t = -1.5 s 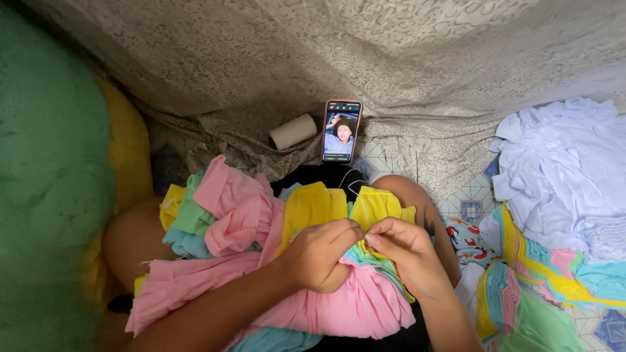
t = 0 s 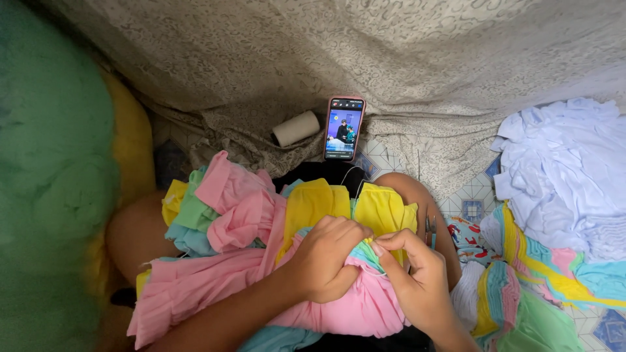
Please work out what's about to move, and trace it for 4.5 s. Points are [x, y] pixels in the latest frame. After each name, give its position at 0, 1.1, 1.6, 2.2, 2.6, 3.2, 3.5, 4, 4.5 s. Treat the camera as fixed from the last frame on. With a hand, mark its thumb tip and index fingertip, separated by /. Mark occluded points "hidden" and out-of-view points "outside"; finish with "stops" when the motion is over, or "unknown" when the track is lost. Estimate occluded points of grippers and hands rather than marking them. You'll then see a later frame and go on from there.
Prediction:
bundle of pastel pants stitched at the waistband: [342, 288] [347, 285] [343, 272] [341, 278] [347, 281] [349, 281] [348, 282] stops
long needle with white thread: [373, 241] hidden [470, 250] [359, 247] [508, 226] [481, 252] [388, 242] [395, 240] [372, 234]
left hand: [354, 265]/[370, 240] [335, 275]/[357, 252] [328, 258]/[346, 230] [333, 262]/[350, 237] [350, 265]/[368, 241] [344, 265]/[363, 240] stops

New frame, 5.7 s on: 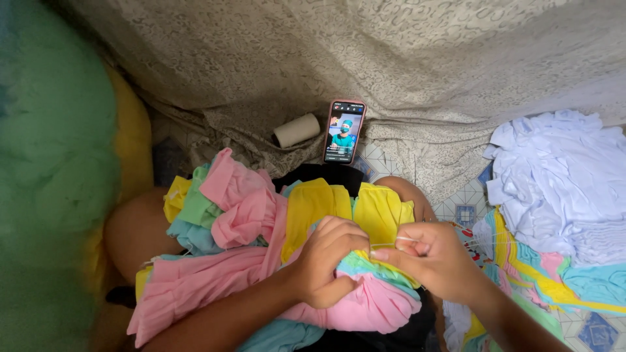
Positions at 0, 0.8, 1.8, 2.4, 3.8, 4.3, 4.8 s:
bundle of pastel pants stitched at the waistband: [356, 284] [353, 269] [356, 272] [355, 275] stops
long needle with white thread: [383, 246] [383, 236] [376, 220] [376, 224] hidden hidden [552, 115]
left hand: [354, 274]/[367, 249] [348, 245]/[360, 227] [363, 245]/[369, 228] [360, 255]/[370, 236] [357, 247]/[364, 228] stops
right hand: [373, 255]/[424, 258] [391, 246]/[388, 247] [386, 216]/[384, 224] [370, 235]/[371, 243] unknown

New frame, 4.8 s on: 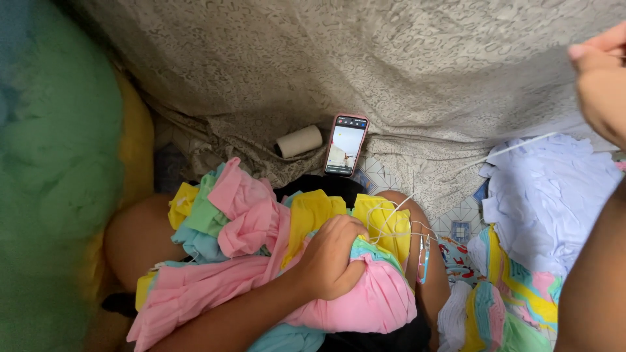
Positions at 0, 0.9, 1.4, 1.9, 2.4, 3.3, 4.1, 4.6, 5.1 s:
bundle of pastel pants stitched at the waistband: [354, 284] [361, 281] [358, 281] [360, 281] [363, 283] [366, 282] [382, 292] [389, 285] [376, 283]
pink and blue thread snips: [424, 258] [424, 258] [424, 258] [424, 258] [424, 258] [424, 258] [424, 258] [424, 258] [437, 282]
long needle with white thread: [548, 135] [574, 61] stops
left hand: [360, 258]/[367, 238] [362, 255]/[369, 239] [361, 257]/[369, 236] [360, 261]/[368, 240] [361, 262]/[369, 244] [359, 264]/[369, 245] [363, 281]/[365, 268] [368, 280]/[365, 272] [358, 290]/[355, 285]
right hand: [581, 60]/[576, 58] [378, 238]/[371, 236] [510, 204]/[510, 194] [577, 177]/[587, 167] [376, 256]/[374, 256] [428, 241]/[420, 236] unknown

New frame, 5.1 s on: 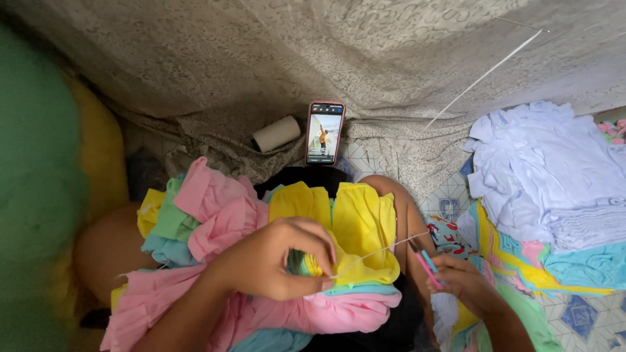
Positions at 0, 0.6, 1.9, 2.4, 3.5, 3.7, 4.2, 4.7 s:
pink and blue thread snips: [426, 264] [438, 284] [364, 274] [377, 282] [431, 287] [420, 288] [409, 325] [420, 301]
left hand: [333, 286]/[329, 281] [344, 249]/[343, 251] [349, 257]/[348, 252] [344, 246]/[344, 243] [379, 278]/[378, 277] [377, 279]/[375, 289] [375, 294]/[371, 306] [383, 294]/[376, 308]
right hand: [435, 279]/[431, 267] [464, 276]/[428, 269] [339, 270]/[342, 280] [352, 297]/[355, 282] [381, 281]/[377, 280] [382, 265]/[379, 252] [362, 315]/[378, 321] [364, 320]/[397, 317]

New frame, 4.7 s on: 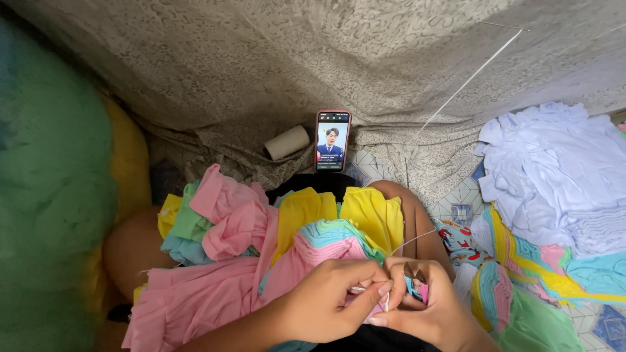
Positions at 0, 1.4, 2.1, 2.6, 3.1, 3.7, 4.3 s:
bundle of pastel pants stitched at the waistband: [333, 259] [333, 259] [484, 200] [509, 272] [521, 306] stops
loose stack of pink, green, blue and yellow pants: [225, 223] [225, 223] [225, 223] [225, 223] [225, 223] [292, 269] [297, 270]
pink and blue thread snips: [416, 288] [580, 192] hidden hidden hidden [404, 248] [404, 248]
left hand: [384, 288]/[378, 301] [280, 190]/[308, 182] [274, 180]/[286, 181] [302, 236]/[297, 226] [329, 248]/[317, 229] [325, 260]/[319, 242] [326, 260]/[318, 243]
right hand: [368, 315]/[400, 311] [542, 197]/[537, 196] [374, 336]/[396, 333] unknown

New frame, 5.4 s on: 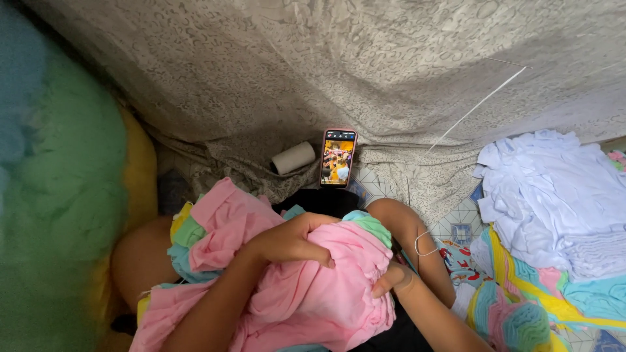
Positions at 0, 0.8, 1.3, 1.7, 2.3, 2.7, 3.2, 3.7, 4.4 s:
loose stack of pink, green, blue and yellow pants: [321, 279] [436, 207] [359, 239] [371, 276] [319, 330] [328, 301] stops
left hand: [335, 266]/[354, 240] [271, 198]/[248, 83] [333, 264]/[306, 226] [314, 311]/[332, 261] outside/[283, 346] [307, 267]/[316, 244] [306, 257]/[312, 249] [314, 256]/[324, 248] [298, 257]/[307, 263]
right hand: [367, 261]/[348, 233] [492, 224]/[472, 210] [417, 245]/[394, 194] [403, 310]/[380, 257] outside/[347, 350] [360, 270]/[348, 241] [370, 271]/[367, 265] [380, 270]/[374, 258] [380, 285]/[390, 272]

